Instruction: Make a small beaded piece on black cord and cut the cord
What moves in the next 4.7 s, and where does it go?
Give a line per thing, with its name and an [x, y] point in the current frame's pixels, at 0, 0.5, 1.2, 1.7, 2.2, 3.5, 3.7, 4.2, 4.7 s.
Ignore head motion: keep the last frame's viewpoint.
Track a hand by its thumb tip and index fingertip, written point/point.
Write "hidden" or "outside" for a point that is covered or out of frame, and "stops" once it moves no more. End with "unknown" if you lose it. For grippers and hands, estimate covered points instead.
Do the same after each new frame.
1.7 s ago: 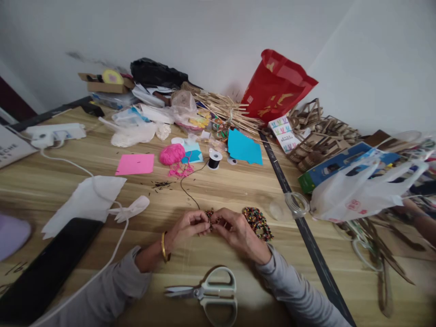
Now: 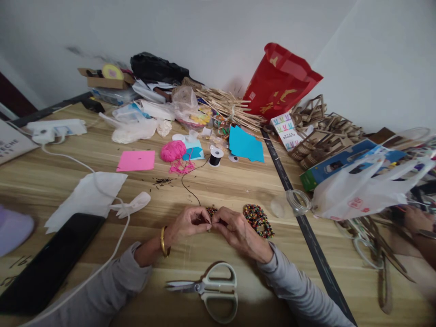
multicolored beaded loop: [211, 224] [209, 224] [211, 223] [205, 229] [207, 226] [205, 229] [204, 229] stops

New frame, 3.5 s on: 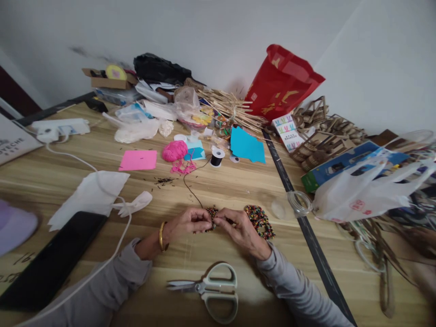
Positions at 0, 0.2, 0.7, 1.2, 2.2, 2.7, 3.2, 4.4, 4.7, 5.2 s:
left hand: [213, 226]/[209, 229] [213, 223]/[210, 227] [213, 223]/[212, 228] [215, 228]/[212, 229] [213, 223]/[209, 222] [214, 221]/[210, 222] [212, 218]/[209, 220] [211, 214]/[206, 218] [212, 216]/[206, 219] [213, 221]/[209, 223]
right hand: [216, 221]/[213, 226] [215, 222]/[211, 227] [212, 225]/[214, 227] [214, 222]/[216, 229] [215, 221]/[214, 224] [217, 221]/[215, 224] [214, 220]/[213, 215] [212, 219]/[212, 217] [213, 221]/[209, 220] [219, 213]/[217, 215]

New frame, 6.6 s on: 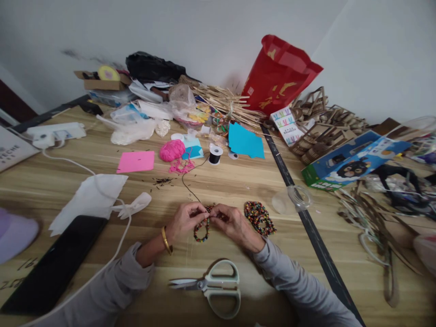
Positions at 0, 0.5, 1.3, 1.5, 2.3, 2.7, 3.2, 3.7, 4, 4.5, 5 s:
left hand: [210, 215]/[207, 218] [211, 216]/[208, 220] [209, 215]/[207, 219] [210, 215]/[206, 219] [211, 213]/[205, 216] [213, 217]/[207, 220] [213, 218]/[207, 221] [213, 217]/[208, 219] [212, 215]/[207, 218] [211, 215]/[207, 218] [213, 219]/[210, 203]

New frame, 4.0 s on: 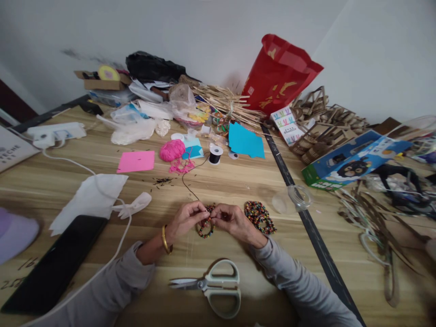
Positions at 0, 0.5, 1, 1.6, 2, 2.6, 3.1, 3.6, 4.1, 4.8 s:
left hand: [212, 215]/[207, 217] [211, 215]/[207, 218] [213, 219]/[210, 203] [208, 217]/[213, 219] [208, 220]/[211, 221] [211, 223]/[212, 221] [211, 220]/[211, 224] [211, 217]/[208, 218] [212, 220]/[211, 221] [214, 218]/[211, 223]
right hand: [211, 221]/[211, 222] [209, 222]/[212, 223] [214, 219]/[214, 219] [214, 219]/[214, 219] [211, 219]/[213, 221] [212, 218]/[214, 219] [213, 218]/[214, 220] [211, 218]/[210, 213] [215, 218]/[213, 220] [216, 213]/[214, 216]

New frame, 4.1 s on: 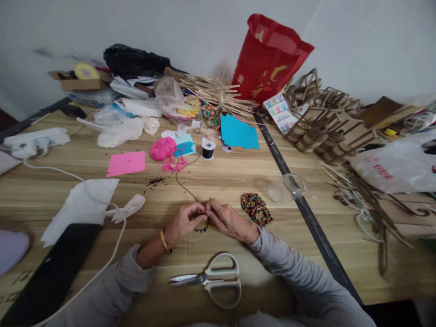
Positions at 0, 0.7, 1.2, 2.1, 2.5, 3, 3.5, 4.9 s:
left hand: [208, 217]/[207, 218] [208, 215]/[206, 219] [204, 208]/[201, 212] [206, 215]/[201, 219] [208, 223]/[206, 224] [208, 219]/[202, 223] stops

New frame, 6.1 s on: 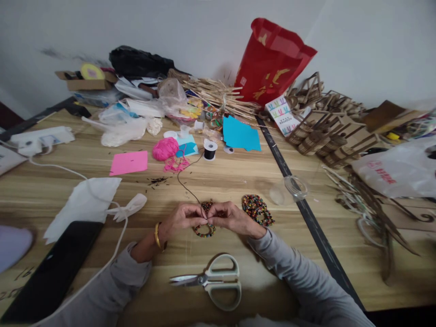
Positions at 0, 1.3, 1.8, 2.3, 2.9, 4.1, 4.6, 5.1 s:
multicolored beaded loop: [204, 228] [209, 231] [207, 232] [205, 228] [205, 224] [208, 218] stops
left hand: [209, 223]/[204, 223] [207, 217]/[209, 218] [206, 216]/[209, 217] [206, 215]/[207, 218] [207, 214]/[206, 215] [209, 212]/[206, 211] [208, 217]/[205, 217] [207, 218]/[204, 220]
right hand: [207, 222]/[211, 224] [208, 217]/[208, 217] [208, 217]/[207, 217] [208, 216]/[209, 216] [208, 215]/[210, 216] [210, 214]/[212, 214] [207, 215]/[210, 217] [207, 214]/[208, 216]

